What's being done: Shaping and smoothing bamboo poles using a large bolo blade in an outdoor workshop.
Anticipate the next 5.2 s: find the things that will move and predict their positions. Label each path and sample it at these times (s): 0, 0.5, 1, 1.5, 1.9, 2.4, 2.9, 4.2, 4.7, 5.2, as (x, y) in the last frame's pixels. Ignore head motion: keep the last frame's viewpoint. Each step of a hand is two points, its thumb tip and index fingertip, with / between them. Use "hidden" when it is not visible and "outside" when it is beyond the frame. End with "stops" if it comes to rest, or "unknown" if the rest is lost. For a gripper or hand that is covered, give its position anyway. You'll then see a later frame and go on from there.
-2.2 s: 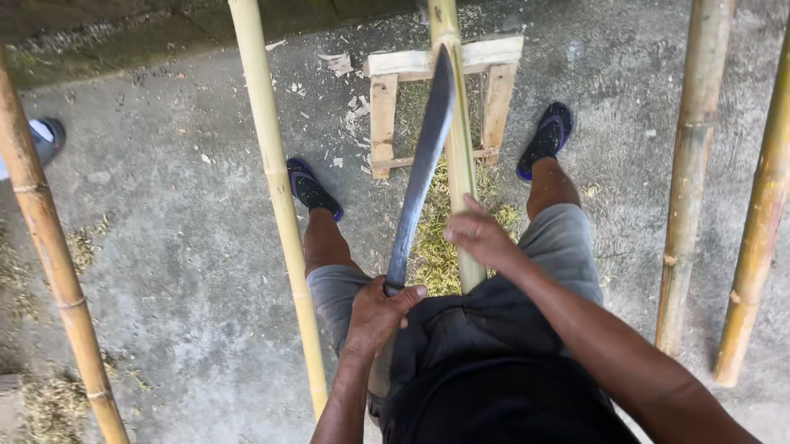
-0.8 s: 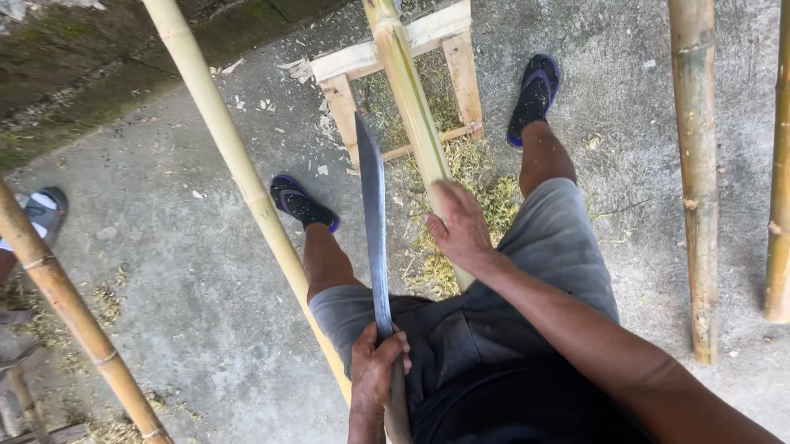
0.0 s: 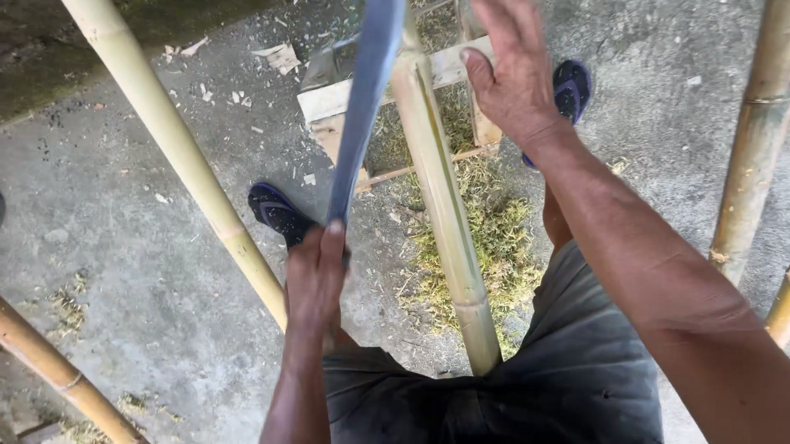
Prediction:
bolo machete with wooden handle: (353, 142) (393, 86) (419, 164) (442, 260) (415, 209) (407, 197) (358, 106) (369, 124) (366, 106) (370, 97)
pale green scraped bamboo pole: (434, 173) (434, 173) (434, 173) (434, 173) (439, 198) (436, 194) (447, 186) stops
left hand: (333, 226)/(343, 251) (359, 137)/(336, 161) (381, 227)/(359, 244) (397, 319)/(381, 320) (398, 273)/(401, 290) (374, 265)/(375, 269) (334, 139)/(322, 165) (341, 156)/(328, 169) (341, 138)/(323, 154) (341, 132)/(324, 144)
right hand: (472, 45)/(470, 7) (458, 32)/(481, 30) (466, 126)/(468, 71) (482, 251)/(516, 180) (439, 296)/(423, 266) (419, 297)/(441, 268) (435, 63)/(438, 26) (445, 92)/(448, 60) (443, 79)/(458, 56) (448, 76)/(464, 49)

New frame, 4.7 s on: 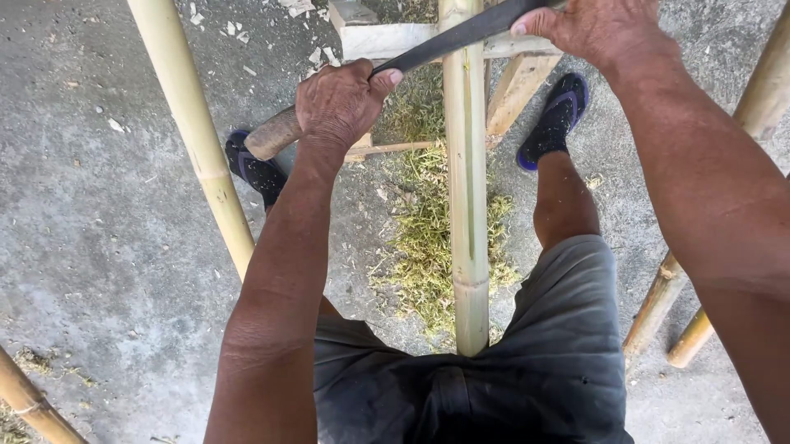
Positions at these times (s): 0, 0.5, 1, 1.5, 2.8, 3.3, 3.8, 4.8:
bolo machete with wooden handle: (430, 51) (436, 42) (431, 53) (434, 62) (436, 169) (440, 263) (446, 313) (417, 80)
left hand: (400, 79)/(368, 96) (401, 73)/(370, 87) (399, 80)/(369, 96) (402, 90)/(373, 102) (407, 193)/(379, 194) (410, 282)/(386, 278) (415, 329)/(392, 320) (387, 101)/(360, 112)
right hand: (518, 37)/(534, 16) (524, 34)/(542, 9) (519, 40)/(526, 8) (515, 56)/(528, 12) (516, 164)/(535, 137) (501, 266)/(518, 236) (506, 324)/(524, 294) unknown

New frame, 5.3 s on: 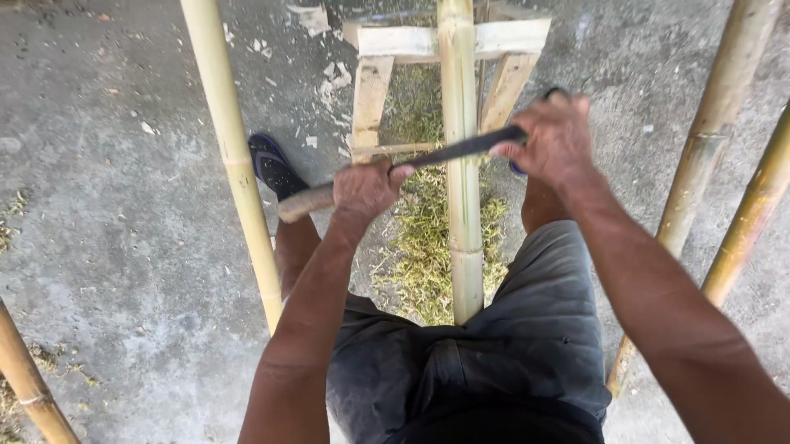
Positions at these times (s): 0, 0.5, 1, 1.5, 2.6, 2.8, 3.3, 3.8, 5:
bolo machete with wooden handle: (438, 155) (451, 174) outside (440, 93) outside (428, 58) (432, 166) (420, 28) (425, 79)
left hand: (410, 171)/(386, 181) (421, 181)/(392, 194) outside/(373, 16) (413, 105)/(386, 122) (403, 14)/(370, 33) (403, 70)/(371, 92) (411, 173)/(383, 186) (398, 44)/(367, 63) (397, 92)/(375, 114)
right hand: (487, 149)/(515, 140) (505, 175)/(524, 153) outside (491, 90)/(513, 73) outside (485, 57)/(500, 45) (491, 161)/(506, 136) (484, 27)/(504, 7) (484, 63)/(512, 52)

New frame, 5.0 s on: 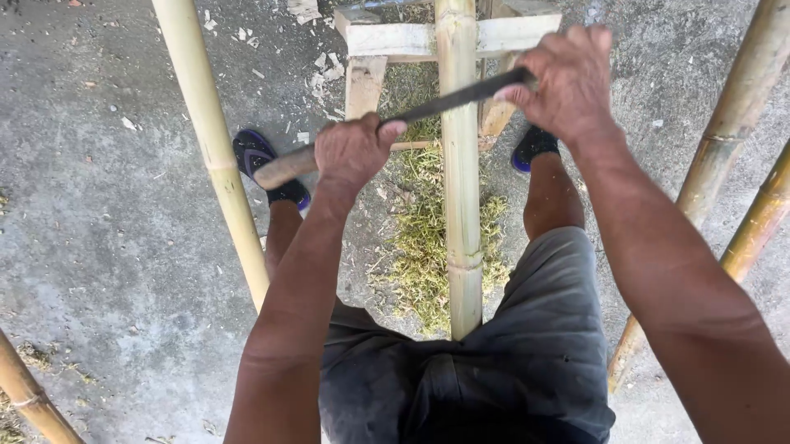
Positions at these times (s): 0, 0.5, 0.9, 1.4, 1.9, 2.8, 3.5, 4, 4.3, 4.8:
bolo machete with wooden handle: (430, 109) (442, 246) (441, 234) (447, 191) (460, 207) (456, 234) (457, 252) (459, 248) (461, 274) (329, 166)
left hand: (399, 124)/(374, 141) (412, 251)/(388, 255) (412, 245)/(387, 253) (422, 213)/(391, 226) (439, 232)/(405, 238) (434, 263)/(404, 263) (430, 273)/(402, 271) (434, 265)/(412, 258) (435, 280)/(415, 277) (348, 205)/(354, 218)
right hand: (497, 95)/(528, 80) (499, 243)/(518, 216) (501, 237)/(524, 214) (507, 192)/(528, 173) (515, 209)/(535, 189) (517, 242)/(531, 216) (514, 265)/(531, 240) (517, 261)/(538, 241) (521, 286)/(534, 248) (435, 145)/(475, 104)

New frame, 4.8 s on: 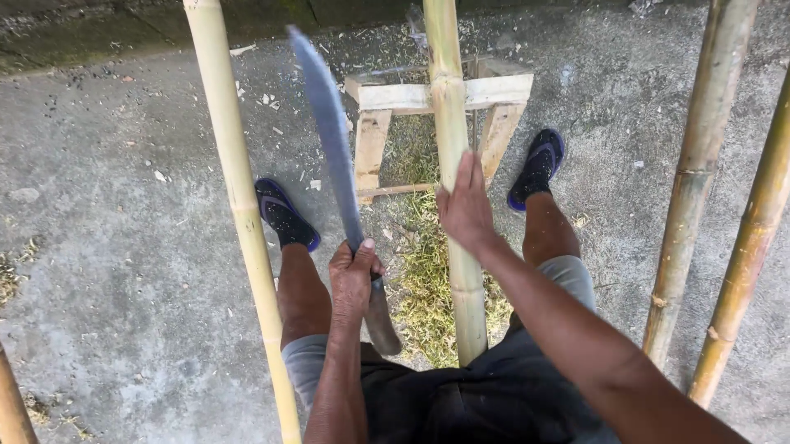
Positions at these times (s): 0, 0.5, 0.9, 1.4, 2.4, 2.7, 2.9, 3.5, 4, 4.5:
bolo machete with wooden handle: (348, 203) (432, 114) (419, 131) (414, 130) (413, 97) (414, 103) (414, 108) (415, 121) (421, 139) (371, 85)
pale green scraped bamboo pole: (456, 179) (449, 173) (444, 177) (446, 178) (443, 182) (443, 186) stops
left hand: (364, 238)/(369, 250) (388, 157)/(388, 149) (388, 160)/(366, 157) (371, 149)/(355, 143) (365, 124)/(355, 129) (362, 132)/(349, 137) (365, 138)/(354, 141) (367, 152)/(353, 152) (373, 162)/(364, 165) (353, 145)/(345, 150)
right hand: (441, 185)/(474, 150) (433, 186)/(467, 154) (433, 191)/(461, 163) (439, 190)/(467, 159) (437, 192)/(462, 162) (434, 194)/(462, 165) (437, 194)/(461, 168) stops

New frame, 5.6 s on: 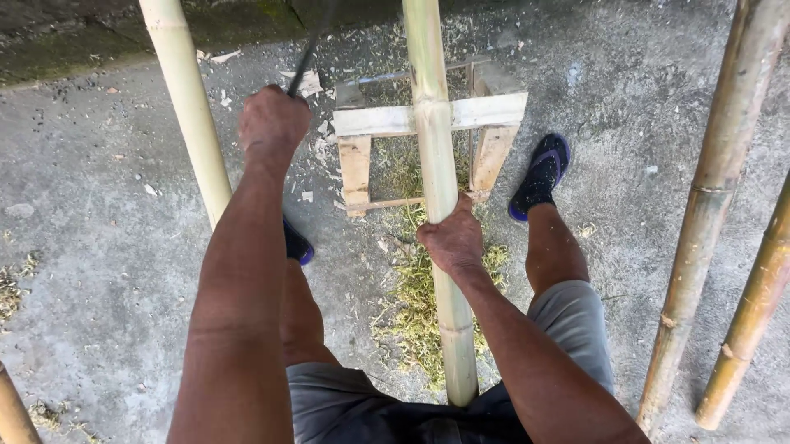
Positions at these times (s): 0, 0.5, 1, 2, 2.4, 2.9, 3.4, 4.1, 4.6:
bolo machete with wooden handle: (311, 47) (410, 185) (416, 168) (378, 146) (382, 104) (400, 119) (384, 114) (324, 242) (287, 306)
left hand: (293, 109)/(287, 118) (362, 217)/(353, 217) (375, 206)/(368, 208) (375, 200)/(377, 204) (347, 146)/(342, 155) (354, 137)/(341, 153) (361, 151)/(354, 171) (338, 293)/(358, 309) (320, 366)/(341, 366)
right hand: (429, 227)/(458, 194) (433, 232)/(450, 206) (434, 231)/(452, 208) (428, 228)/(457, 197) (437, 229)/(444, 213) (432, 228)/(459, 197) (431, 229)/(441, 209) (418, 58)/(438, 5) (442, 284)/(479, 247)

